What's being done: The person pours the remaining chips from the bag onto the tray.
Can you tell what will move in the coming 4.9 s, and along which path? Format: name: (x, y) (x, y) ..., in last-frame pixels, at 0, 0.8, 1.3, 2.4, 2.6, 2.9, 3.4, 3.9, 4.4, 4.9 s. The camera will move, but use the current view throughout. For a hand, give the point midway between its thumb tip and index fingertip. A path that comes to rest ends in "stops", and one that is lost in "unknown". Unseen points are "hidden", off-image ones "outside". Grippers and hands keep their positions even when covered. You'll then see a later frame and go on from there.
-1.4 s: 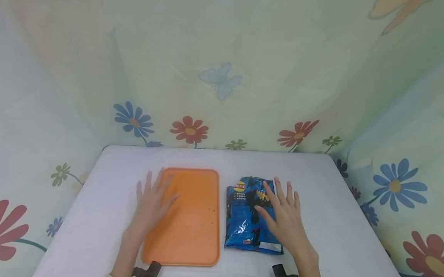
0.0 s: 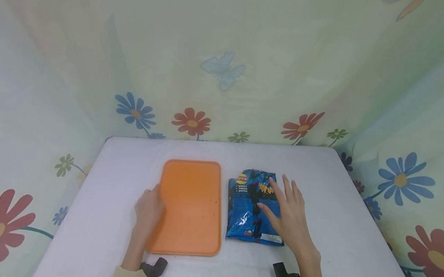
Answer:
blue chip bag: (254, 208) (254, 208) (254, 208) (250, 203) (250, 203) (250, 202) (256, 192) (256, 177) (247, 168) (232, 172)
right hand: (274, 192) (287, 204) (277, 212) (268, 218) (269, 218) (270, 217) (277, 210) (278, 201) (270, 195) (257, 195)

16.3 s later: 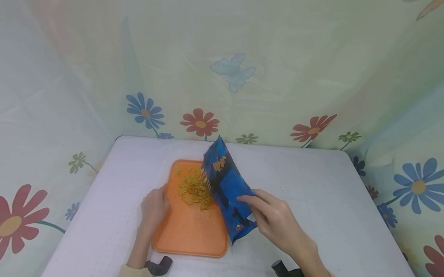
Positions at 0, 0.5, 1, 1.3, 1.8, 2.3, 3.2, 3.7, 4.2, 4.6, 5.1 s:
blue chip bag: (229, 189) (239, 186) (251, 186) (259, 188) (270, 190) (287, 191) (286, 193) (282, 193) (278, 192) (272, 189) (262, 194)
right hand: (253, 204) (260, 198) (274, 196) (281, 199) (292, 201) (309, 202) (308, 204) (299, 204) (288, 206) (274, 210) (256, 214)

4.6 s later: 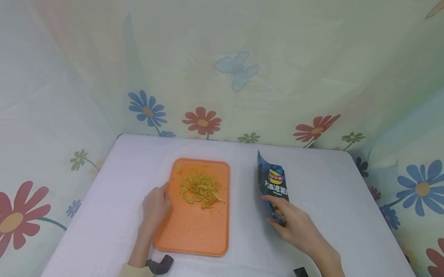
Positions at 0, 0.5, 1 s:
blue chip bag: (273, 189) (264, 194) (263, 200)
right hand: (275, 210) (257, 214) (248, 219)

